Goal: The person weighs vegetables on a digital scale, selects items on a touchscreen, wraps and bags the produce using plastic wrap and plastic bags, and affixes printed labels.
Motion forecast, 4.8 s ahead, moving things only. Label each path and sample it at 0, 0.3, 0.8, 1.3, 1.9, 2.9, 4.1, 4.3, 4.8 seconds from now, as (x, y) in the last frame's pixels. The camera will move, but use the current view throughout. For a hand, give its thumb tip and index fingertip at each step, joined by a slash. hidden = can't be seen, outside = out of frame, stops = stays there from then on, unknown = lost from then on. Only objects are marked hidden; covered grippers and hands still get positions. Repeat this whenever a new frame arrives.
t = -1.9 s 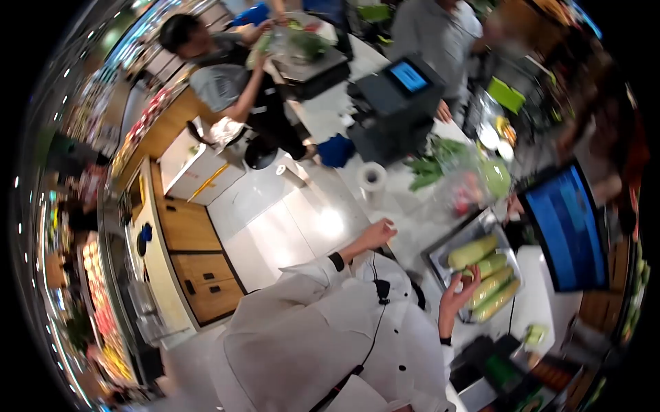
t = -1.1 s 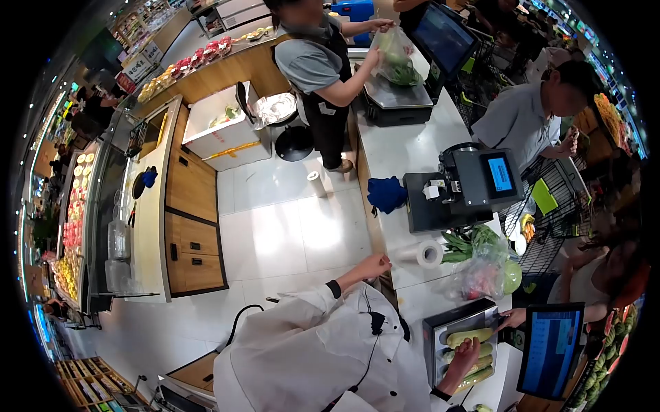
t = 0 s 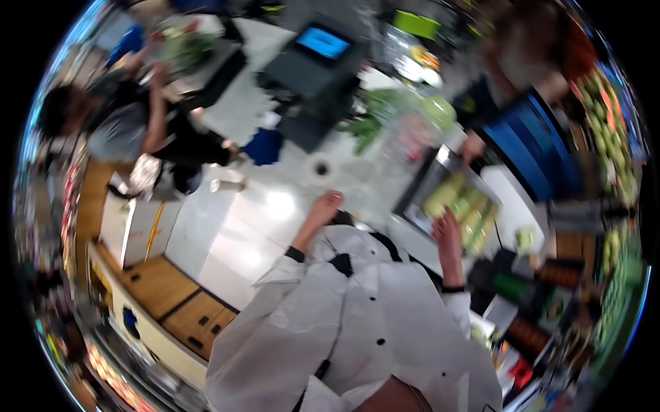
pale green zucchini: (443, 195) (443, 195) (450, 190) (432, 196) (378, 187) (371, 176) (381, 184) stops
left hand: (341, 198)/(340, 197) (362, 203)/(363, 200) (445, 207)/(438, 181) (422, 196)/(431, 202) (349, 187)/(385, 206) (377, 180)/(370, 176) (359, 202)/(354, 195) (359, 202)/(354, 197) (367, 200)/(363, 196)
right hand: (446, 216)/(445, 206) (449, 232)/(448, 224) (454, 255)/(451, 246) (452, 245)/(448, 235) (419, 207)/(413, 198) (414, 224)/(412, 216) (502, 160)/(513, 152) (504, 150)/(516, 144) (503, 201)/(510, 196)

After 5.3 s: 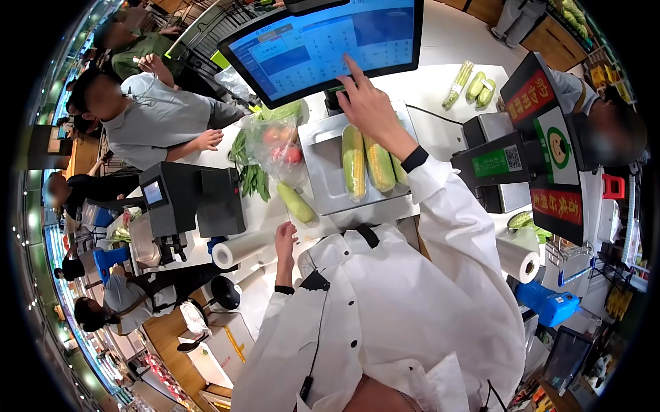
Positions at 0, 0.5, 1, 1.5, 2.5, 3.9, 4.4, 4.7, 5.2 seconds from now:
small roll of plastic bags: (241, 247) (241, 247) (241, 247) (241, 247) (241, 247) (237, 250) (234, 236) (243, 232) (236, 229)
left hand: (291, 226)/(291, 223) (290, 232)/(290, 229) (290, 224)/(290, 222) (288, 228)/(288, 225) (289, 222)/(289, 219) (257, 237)/(238, 251) (246, 239)/(240, 232) (255, 224)/(244, 224) (256, 224)/(243, 222)
right hand: (342, 95)/(345, 82) (349, 92)/(352, 80) (357, 105)/(360, 94) (338, 98)/(339, 88) (474, 156)/(473, 151) (438, 190)/(440, 183) (319, 230)/(311, 221) (430, 263)/(434, 259) (491, 255)/(515, 261)

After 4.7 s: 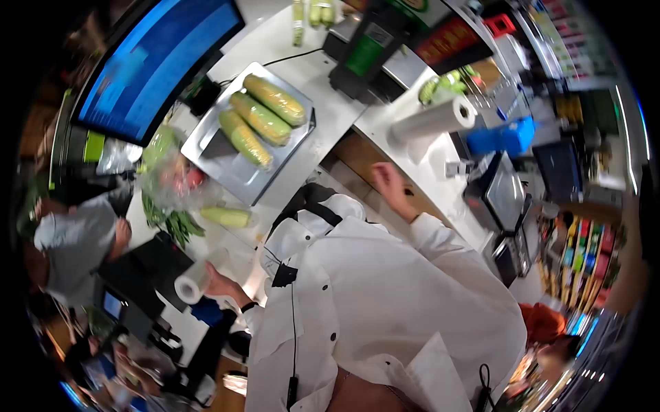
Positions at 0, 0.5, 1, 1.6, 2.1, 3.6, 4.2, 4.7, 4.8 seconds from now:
large roll of plastic bags: (433, 122) (439, 121) (411, 125) (260, 230) (253, 281) (243, 299) (218, 300) (422, 113) (438, 114)
clear plastic bag: hidden hidden hidden (294, 164) (271, 246) (318, 209) (406, 151) (442, 199) (448, 199)
left hand: (206, 261)/(198, 268) (209, 262)/(199, 269) (390, 167)/(377, 129) (248, 271)/(253, 205) (218, 293)/(232, 250) (221, 293)/(240, 257) (241, 323)/(229, 277) (425, 152)/(400, 108) (438, 143)/(422, 109)
right hand: (375, 173)/(375, 168) (423, 129)/(449, 121) (402, 146)/(405, 129) (309, 150)/(296, 149) (255, 264)/(247, 264) (410, 91)/(410, 110) (471, 123)/(471, 126) (465, 209)/(464, 216) (460, 220)/(460, 227)

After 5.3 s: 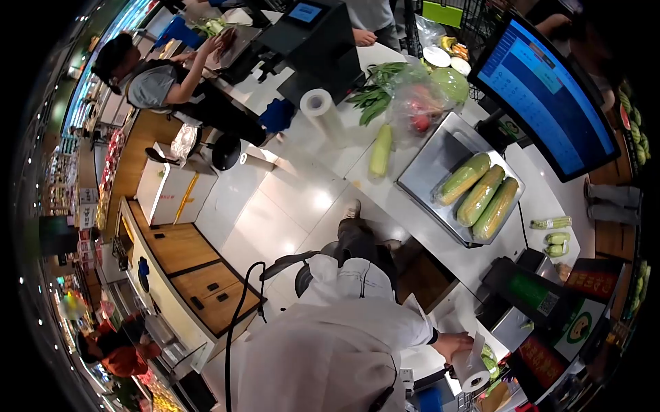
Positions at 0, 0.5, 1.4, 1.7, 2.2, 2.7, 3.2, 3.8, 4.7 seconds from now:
plastic-wrapped corn cob: (495, 210) (495, 210) (495, 210) (495, 210) (495, 210) (495, 210) (495, 210) (495, 210) (516, 284)
clear plastic bag: (418, 335) (427, 332) (431, 249) (432, 246) (418, 267) (489, 337) (388, 271) (417, 272) (439, 280)
left hand: (447, 365)/(473, 348) (448, 296)/(449, 286) (413, 248)/(407, 246) (417, 245)/(413, 243) (412, 213)/(412, 209) (553, 319)/(548, 315) (380, 243)/(379, 243) (428, 252)/(412, 244) (456, 248)/(450, 246)
right hand: (402, 365)/(394, 367) (433, 322)/(431, 322) (420, 268)/(416, 270) (405, 250)/(408, 266) (430, 314)/(418, 326) (499, 400)/(499, 401) (372, 302)/(373, 301) (447, 304)/(453, 292) (510, 283)/(511, 271)

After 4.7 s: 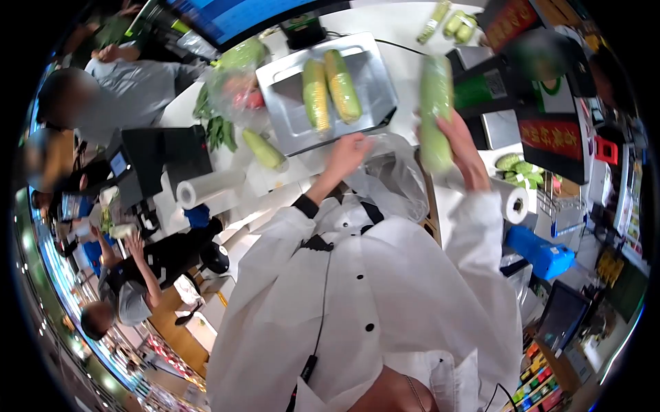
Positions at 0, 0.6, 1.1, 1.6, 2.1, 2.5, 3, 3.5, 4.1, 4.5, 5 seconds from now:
plastic-wrapped corn cob: (436, 113) (409, 198) (409, 219) (362, 217) (341, 178) (343, 167) (356, 158) (349, 160) hidden hidden hidden
plastic-wrapped corn cob: (342, 85) (342, 85) (342, 85) (342, 85) (342, 85) (342, 85) (342, 85) (342, 85) (342, 85) (342, 85) (367, 81)
clear plastic bag: (392, 175) (386, 195) (388, 207) (372, 212) (343, 174) (350, 142) (352, 142) (370, 142) (353, 154) (376, 143) (359, 153)
left hand: (372, 142)/(369, 144) (396, 196)/(403, 191) (380, 240)/(385, 235) (340, 198)/(339, 184) (318, 156)/(313, 145) (328, 113)/(320, 105) (363, 167)/(353, 160) (329, 162)/(330, 158) (399, 136)/(378, 126) (380, 136)/(382, 141) (373, 136)/(363, 134)
right hand: (433, 117)/(426, 105) (414, 196)/(414, 184) (398, 196)/(402, 172) (386, 212)/(385, 199) (361, 189)/(362, 178) (376, 161)/(373, 143) (387, 153)/(379, 152) (397, 126)/(397, 130) (404, 161)/(383, 150) (366, 83)/(372, 86) (373, 93)/(379, 84)

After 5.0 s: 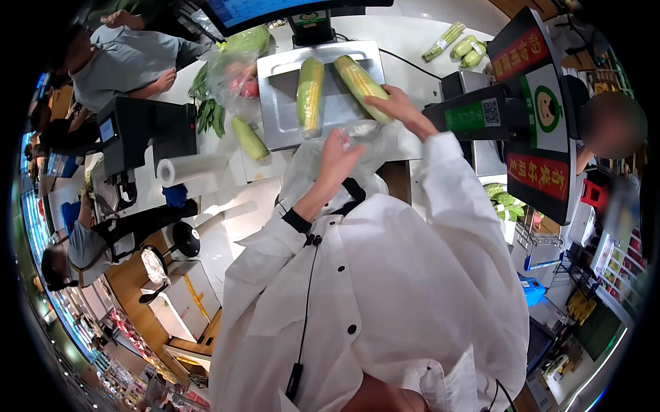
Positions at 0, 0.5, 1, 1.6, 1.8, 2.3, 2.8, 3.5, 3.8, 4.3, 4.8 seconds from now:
plastic-wrapped corn cob: (363, 89) (384, 146) (323, 158) (300, 161) (300, 161) (297, 158) (302, 157) hidden hidden hidden hidden
plastic-wrapped corn cob: (309, 96) (309, 96) (309, 96) (309, 96) (311, 95) (372, 96) (357, 160) (304, 162) (320, 161) (361, 154) (374, 156)
clear plastic bag: (340, 160) (341, 164) (340, 163) (322, 165) (318, 170) (327, 166) (331, 171) (321, 168) (323, 168) (357, 160) (371, 160)
left hand: (357, 145)/(348, 141) (362, 153)/(366, 138) (396, 156)/(401, 140) (360, 148)/(364, 131) (359, 157)/(361, 138) (334, 149)/(338, 139) (352, 143)/(358, 132) (343, 157)/(352, 148) (297, 153)/(305, 144) (313, 147)/(316, 132) (336, 151)/(335, 134)
right hand: (366, 102)/(374, 94) (401, 159)/(389, 135) (373, 167)/(370, 157) (371, 90)/(373, 102) (290, 98)/(321, 92) (381, 113)/(371, 82) (355, 168)/(348, 156) (341, 169)/(341, 158) (361, 157)/(360, 148) (445, 190)/(463, 201) (471, 216)/(465, 236)

